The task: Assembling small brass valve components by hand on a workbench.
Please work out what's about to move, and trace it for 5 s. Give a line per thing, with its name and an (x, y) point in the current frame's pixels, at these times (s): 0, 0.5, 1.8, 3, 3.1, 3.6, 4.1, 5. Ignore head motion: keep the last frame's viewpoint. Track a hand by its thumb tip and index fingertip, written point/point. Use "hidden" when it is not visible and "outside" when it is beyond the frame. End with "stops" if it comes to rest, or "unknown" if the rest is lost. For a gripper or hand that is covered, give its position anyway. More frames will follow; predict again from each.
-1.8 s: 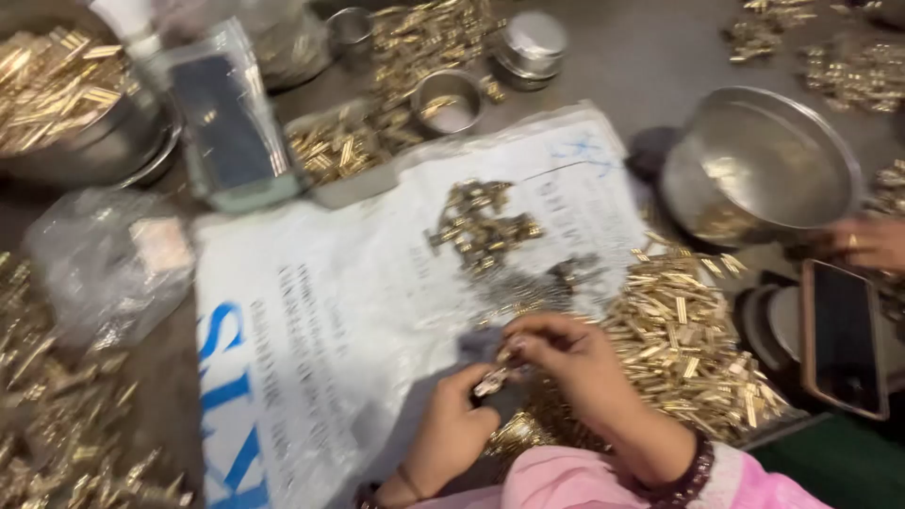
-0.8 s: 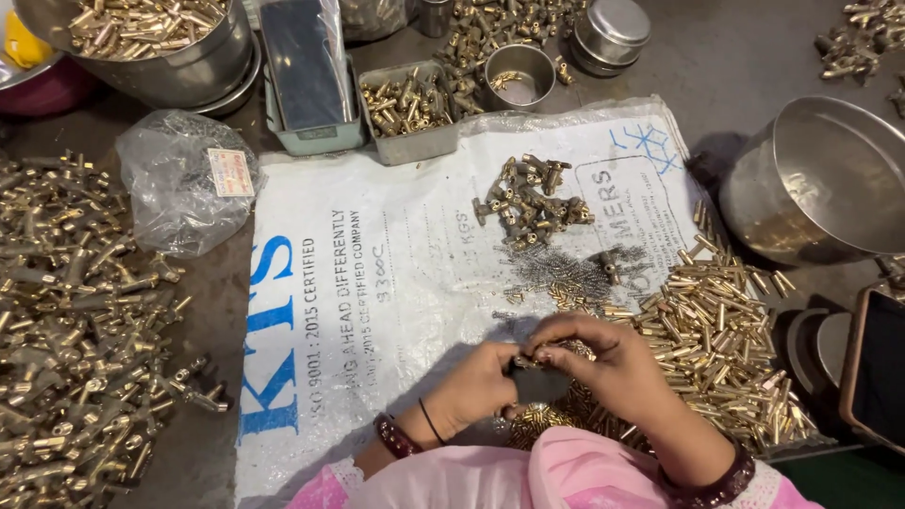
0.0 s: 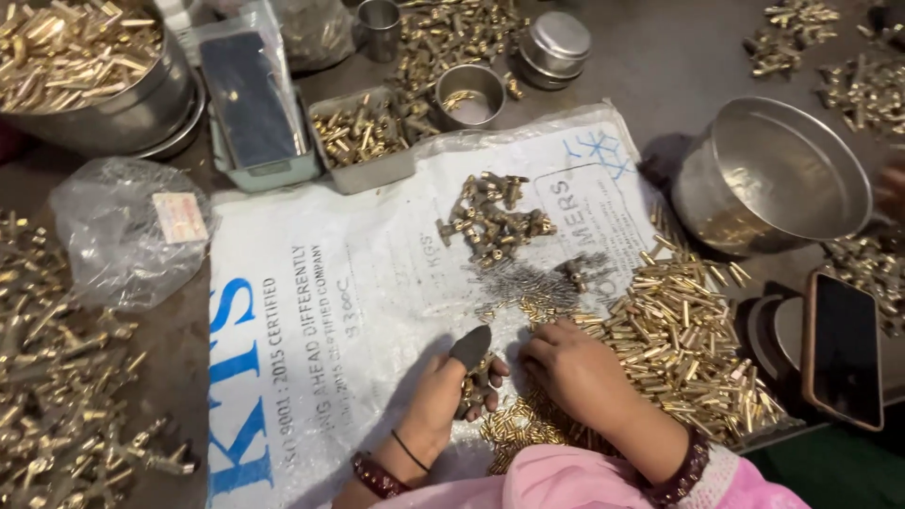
brass valve body: (573, 270) (573, 270) (573, 270) (573, 270) (573, 270) (591, 247) (597, 258) (534, 374)
left hand: (478, 340)/(497, 364) (464, 340)/(491, 351) (476, 349)/(502, 357) (480, 377)/(505, 360) (497, 349)/(521, 332) (456, 319)/(478, 305) (507, 334)/(521, 328) (546, 382)/(539, 319)
right hand: (531, 369)/(525, 350) (499, 373)/(501, 358) (606, 501)/(573, 469) unknown

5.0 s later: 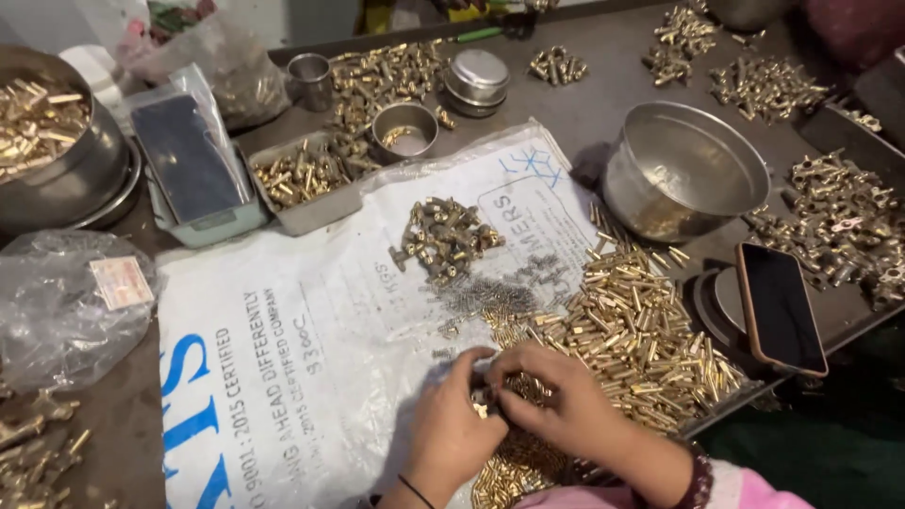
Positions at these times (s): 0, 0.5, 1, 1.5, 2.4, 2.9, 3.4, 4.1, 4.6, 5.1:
brass valve body: (482, 403) (491, 403) (472, 372) (478, 362) (486, 372) (501, 385) (498, 386) (449, 383) (466, 379) (453, 384)
left hand: (499, 410)/(484, 349) (513, 416)/(500, 382) (483, 388)/(496, 369) (492, 380)/(501, 361) (492, 401)/(502, 371) (508, 410)/(517, 382) (504, 418)/(525, 391) (450, 347)/(477, 364) (455, 340)/(481, 376) (448, 342)/(478, 366)
right hand: (504, 399)/(498, 381) (513, 404)/(503, 393) (644, 149)/(630, 124) (626, 236)/(622, 226) (536, 340)/(523, 332) (522, 358)/(510, 347) (521, 374)/(506, 359) (497, 346)/(489, 334) (507, 341)/(504, 327) (500, 360)/(493, 349)

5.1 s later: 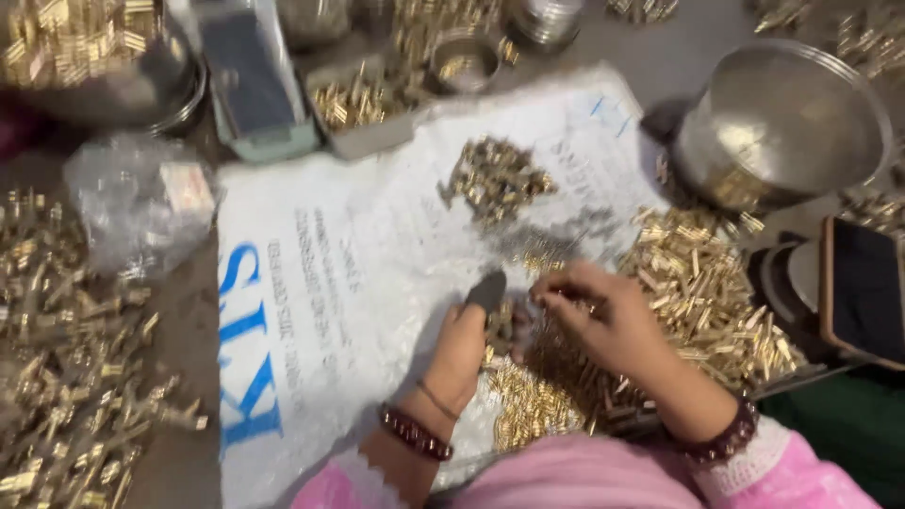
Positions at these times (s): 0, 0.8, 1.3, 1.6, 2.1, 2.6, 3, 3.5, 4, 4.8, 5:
brass valve body: (498, 325) (515, 336) hidden hidden hidden hidden hidden hidden hidden hidden hidden
brass valve body: hidden (530, 190) (538, 183) (538, 191) (478, 289) (486, 303) (506, 317) (438, 291) (133, 275) (514, 317) (474, 310)
left hand: (494, 287)/(522, 316) (511, 311)/(531, 318) (531, 325)/(550, 339) (511, 322)/(520, 314) (494, 313)/(501, 298) (504, 323)/(500, 293) (516, 335)/(518, 311) (453, 303)/(455, 276) (180, 305)/(152, 259) (515, 355)/(532, 308) (485, 341)/(502, 304)
right hand: (546, 311)/(541, 300) (530, 335)/(537, 321) (550, 196)/(549, 173) (550, 202)/(547, 190) (517, 275)/(513, 265) (545, 271)/(539, 259) (533, 272)/(532, 265) (538, 284)/(542, 258) (552, 276)/(542, 260) (566, 272)/(563, 263) (618, 226)/(617, 211)

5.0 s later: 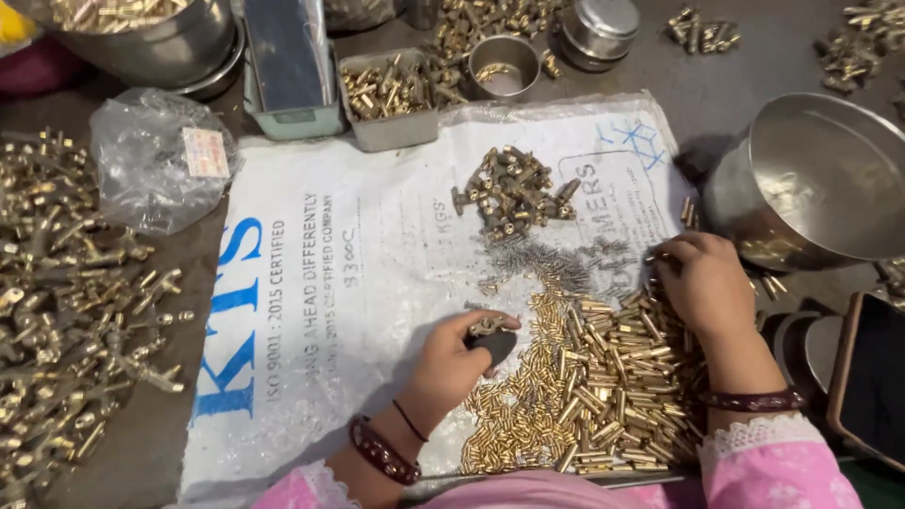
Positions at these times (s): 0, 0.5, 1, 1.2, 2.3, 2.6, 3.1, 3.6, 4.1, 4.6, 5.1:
brass valve body: (488, 325) (501, 334) (513, 342) (517, 348) (487, 338) (493, 348) hidden hidden hidden hidden hidden
brass valve body: (566, 195) (566, 195) (566, 195) (566, 195) (566, 195) (566, 195) (557, 190) (475, 294) (498, 336) (507, 334) (506, 327)
left hand: (493, 357)/(518, 322) (505, 358)/(521, 337) (518, 374)/(531, 359) (525, 375)/(539, 361) (482, 310)/(500, 321) (496, 312)/(514, 333) (515, 341)/(536, 334) (503, 331)/(505, 295) (518, 359)/(534, 341) (518, 359)/(536, 331) (508, 362)/(538, 332)
right hand: (658, 261)/(660, 244) (546, 330)/(537, 317) (534, 337)/(524, 320) (538, 339)/(525, 325) (501, 335)/(498, 318) (520, 324)/(524, 314) (569, 210)/(576, 199) (516, 253)/(512, 240) (515, 280)/(511, 264) (577, 281)/(578, 269) (678, 239)/(686, 232)

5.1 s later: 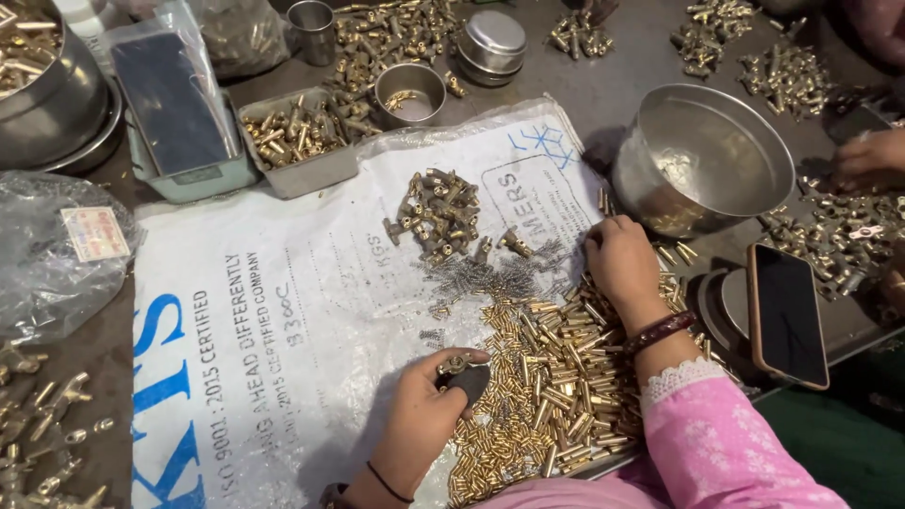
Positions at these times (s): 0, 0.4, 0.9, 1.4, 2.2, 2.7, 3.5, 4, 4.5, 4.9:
brass valve body: (455, 363) (455, 358) (460, 371) (472, 385) (437, 380) (444, 388) (454, 385) (446, 381) (441, 383) (440, 395)
left hand: (464, 396)/(487, 358) (465, 383)/(481, 352) (475, 395)/(489, 365) (485, 407)/(500, 381) (432, 341)/(462, 366) (442, 354)/(467, 369) (444, 350)/(469, 368) (431, 343)/(459, 366) (430, 352)/(447, 348) (443, 346)/(459, 351)
right hand: (589, 240)/(594, 232) (504, 329)/(502, 318) (508, 337)/(496, 328) (488, 367)/(485, 359) (505, 339)/(494, 325) (493, 328)/(487, 318) (766, 201)/(763, 197) (525, 319)/(513, 308) (461, 376)/(459, 360) (475, 352)/(477, 341)

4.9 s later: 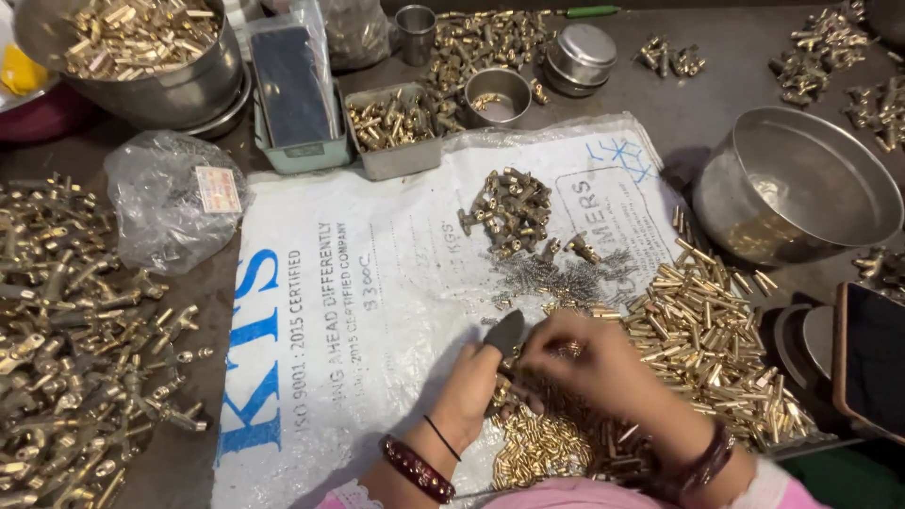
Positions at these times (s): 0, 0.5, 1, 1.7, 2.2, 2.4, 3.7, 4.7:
brass valve body: (583, 249) (553, 275) (516, 334) (520, 356) (519, 356) (523, 364) (521, 382) (507, 372)
left hand: (508, 334)/(522, 343) (505, 340)/(521, 320) (517, 361)/(531, 333) (534, 376)/(545, 344) (534, 373)/(549, 356) (536, 379)/(550, 363) (523, 358)/(539, 367) (497, 335)/(507, 332)
right hand: (540, 344)/(543, 333) (582, 257)/(574, 249) (534, 303)/(535, 291) (556, 351)/(554, 340) (618, 318)/(618, 300) (622, 320)/(624, 304) (544, 301)/(547, 294) (528, 350)/(529, 338)

